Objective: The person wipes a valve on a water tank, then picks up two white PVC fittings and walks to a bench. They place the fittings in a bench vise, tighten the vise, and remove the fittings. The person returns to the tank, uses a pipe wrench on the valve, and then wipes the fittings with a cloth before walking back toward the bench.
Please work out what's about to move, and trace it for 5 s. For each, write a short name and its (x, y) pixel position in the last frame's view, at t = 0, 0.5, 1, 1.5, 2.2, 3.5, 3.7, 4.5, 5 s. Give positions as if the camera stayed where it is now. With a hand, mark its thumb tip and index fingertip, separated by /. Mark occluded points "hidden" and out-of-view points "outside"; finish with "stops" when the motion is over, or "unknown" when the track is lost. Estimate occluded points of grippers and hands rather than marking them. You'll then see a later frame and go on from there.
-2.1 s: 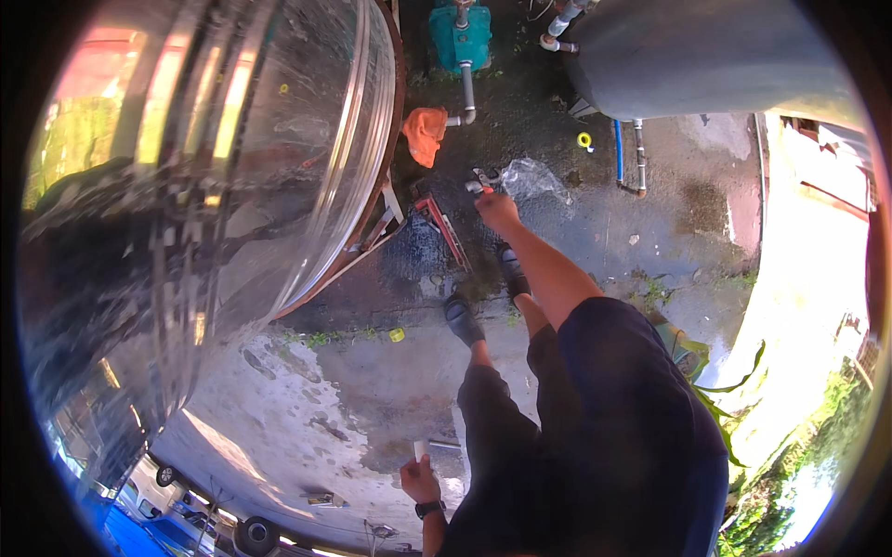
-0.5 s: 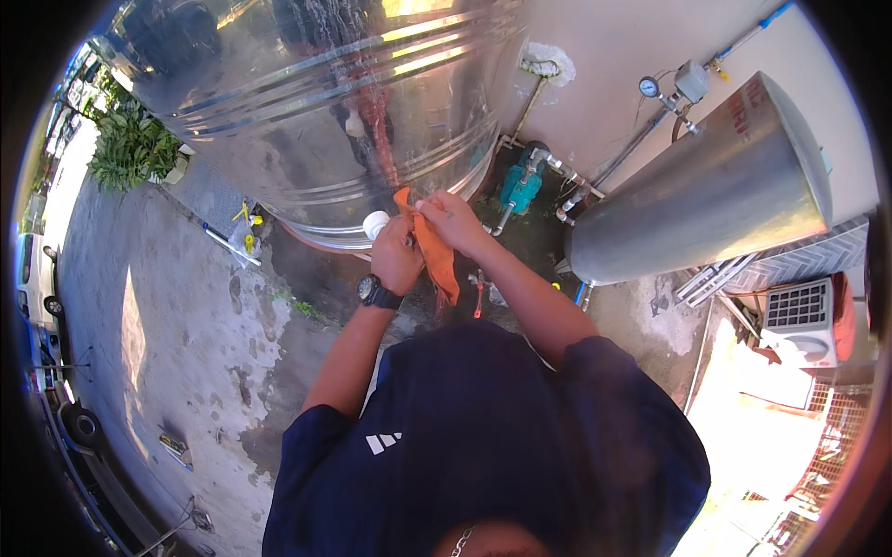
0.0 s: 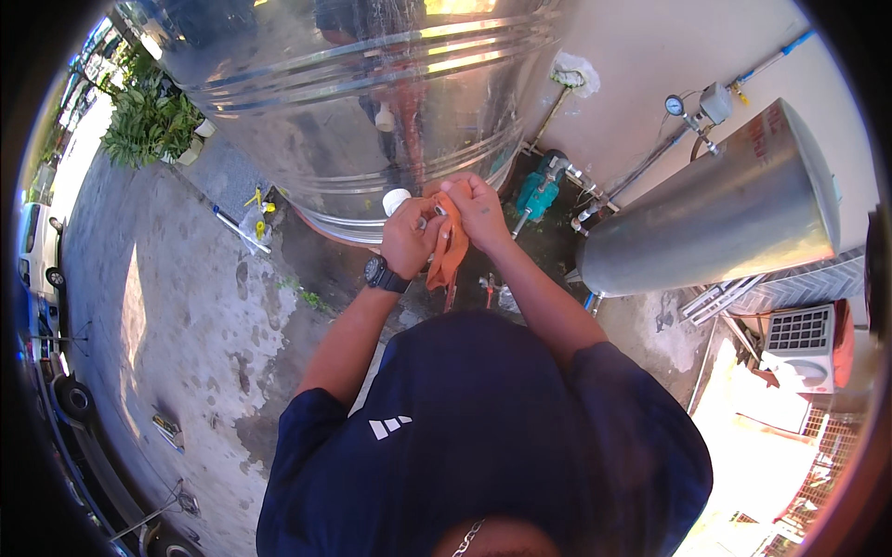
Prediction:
orange cloth: (449, 245) (482, 240) (484, 224) (485, 244) (486, 288) (697, 127) (697, 127) hidden hidden
short white plastic pipe: hidden (475, 198) (497, 191) (491, 200) (490, 244) (320, 345) (308, 361) (236, 503) (222, 534)
white elbow fitting with threaded union: (397, 203) (458, 256) (472, 267) hidden hidden (338, 374) (318, 382) (255, 509) (202, 503)
left hand: (436, 217)/(436, 202) (453, 188)/(479, 193) (479, 214)/(490, 228) (477, 242)/(473, 244) (487, 252)/(489, 231) (324, 358)/(308, 353) (313, 373)/(299, 366) (237, 507)/(244, 507) (222, 535)/(228, 539)
right hand: (445, 190)/(444, 184) (481, 210)/(489, 167) (495, 198)/(497, 184) (503, 205)/(487, 203) (505, 249)/(493, 234) (505, 290)/(512, 283) (419, 360)/(415, 345) (266, 515)/(248, 515) (207, 501)/(195, 499)

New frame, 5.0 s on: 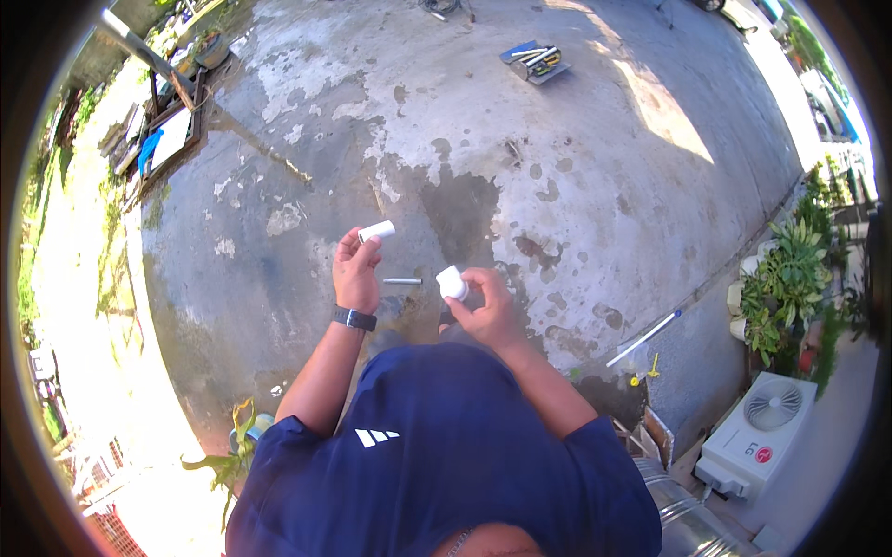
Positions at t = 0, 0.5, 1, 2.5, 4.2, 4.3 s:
short white plastic pipe: (376, 231) (333, 124) (358, 40) (307, 2) outside outside
white elbow fitting with threaded union: (452, 284) (514, 137) (502, 16) outside outside outside
left hand: (374, 240)/(362, 229) (321, 128)/(329, 113) (349, 38)/(356, 43) outside/(305, 7) outside outside
right hand: (450, 299)/(466, 277) (516, 143)/(529, 127) (509, 14)/(518, 8) outside outside outside

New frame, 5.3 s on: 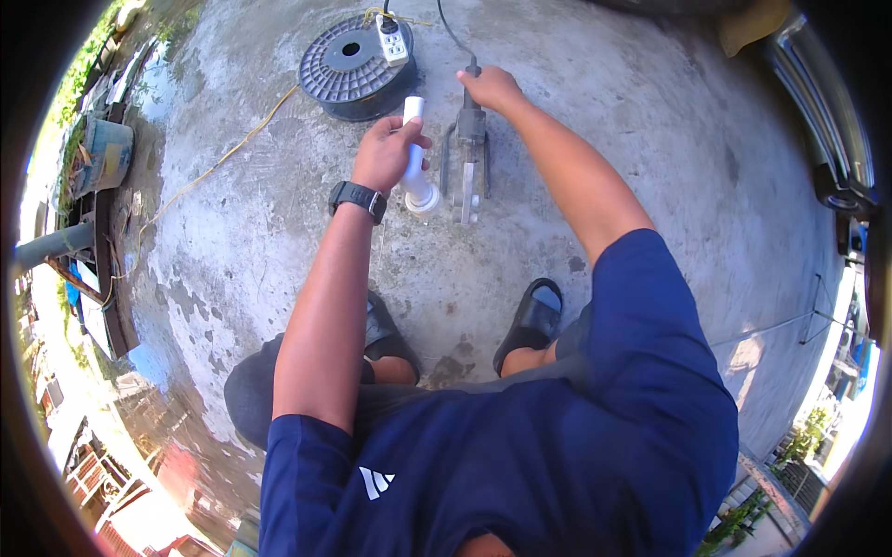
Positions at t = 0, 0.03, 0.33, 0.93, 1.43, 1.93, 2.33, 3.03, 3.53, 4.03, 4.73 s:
short white plastic pipe: (413, 114) (407, 111) (409, 99) hidden hidden (436, 191) (438, 199) stops
white elbow fitting with threaded union: (418, 184) (419, 183) (442, 144) (556, 228) (548, 245) (494, 220) (491, 222) stops
left hand: (418, 116)/(415, 124) (415, 114)/(414, 123) (417, 100)/(425, 109) (369, 186)/(366, 181) (399, 208)/(397, 197) (432, 193)/(428, 185) (434, 198)/(433, 192) (436, 201)/(434, 197) stops
right hand: (457, 74)/(478, 79) (452, 72)/(475, 72) (439, 167)/(433, 119) (554, 189)/(546, 189) (544, 217)/(537, 222) (493, 202)/(489, 198) (491, 205)/(487, 199) (492, 205)/(485, 203) stops

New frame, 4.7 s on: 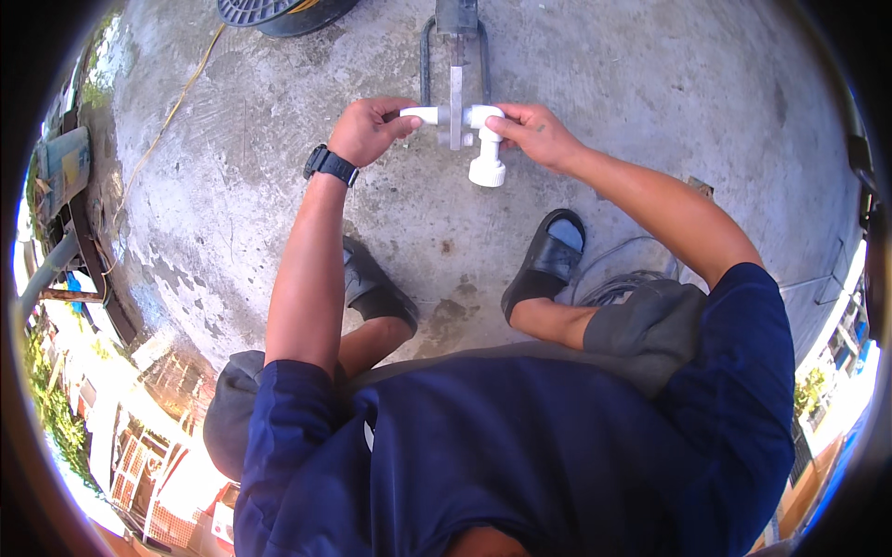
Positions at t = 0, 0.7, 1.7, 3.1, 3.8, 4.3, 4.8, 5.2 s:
white elbow fitting with threaded union: (488, 146) (489, 145) (489, 146) (493, 139) (499, 122) (495, 101) stops
left hand: (419, 120)/(416, 109) (419, 120)/(418, 107) (422, 114)/(422, 107) (422, 112)/(416, 130) (424, 127)/(423, 115) (424, 127)/(423, 106) (422, 121)/(419, 112) (418, 110)/(414, 130)
right hand: (489, 121)/(477, 117) (484, 116)/(475, 119) (479, 103)/(471, 121) (496, 142)/(487, 103) (491, 138)/(483, 110) (482, 128)/(483, 121) stops

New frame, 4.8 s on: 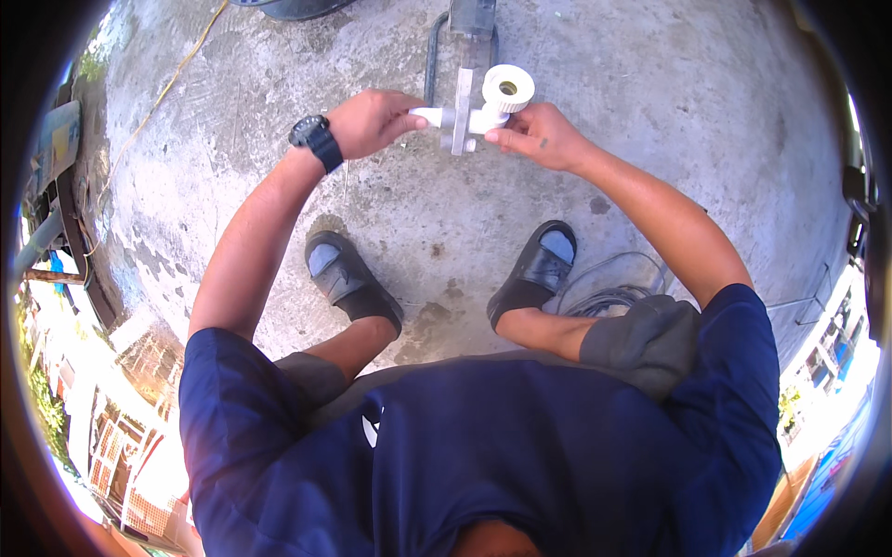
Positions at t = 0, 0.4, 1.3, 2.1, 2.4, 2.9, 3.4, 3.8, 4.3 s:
short white plastic pipe: (425, 117) (424, 117) (425, 117) (425, 117) (426, 115) (425, 117) (428, 116) (424, 114) (381, 96)
white elbow fitting with threaded union: (499, 102) (498, 101) (496, 100) (495, 99) (495, 96) (493, 96) (495, 94) (494, 98) (533, 89)
left hand: (424, 122)/(421, 111) (421, 109)/(414, 129) (421, 123)/(425, 114) (422, 128)/(423, 105) (423, 125)/(422, 105) (427, 104)/(421, 128) (428, 112)/(418, 128) (426, 116)/(422, 117) (380, 105)/(378, 89)
right hand: (492, 136)/(489, 126) (488, 136)/(489, 129) (487, 136)/(487, 130) (486, 135)/(485, 127) (485, 132)/(483, 121) (480, 132)/(480, 116) (486, 116)/(483, 127) (490, 104)/(486, 129) (522, 115)/(521, 116)

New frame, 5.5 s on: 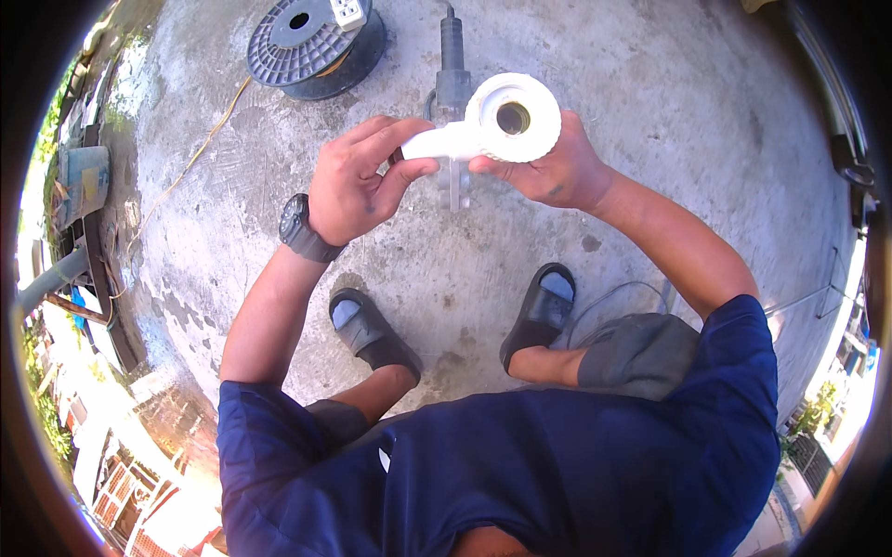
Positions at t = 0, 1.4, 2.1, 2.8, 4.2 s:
white elbow fitting with threaded union: (498, 124) hidden hidden hidden outside

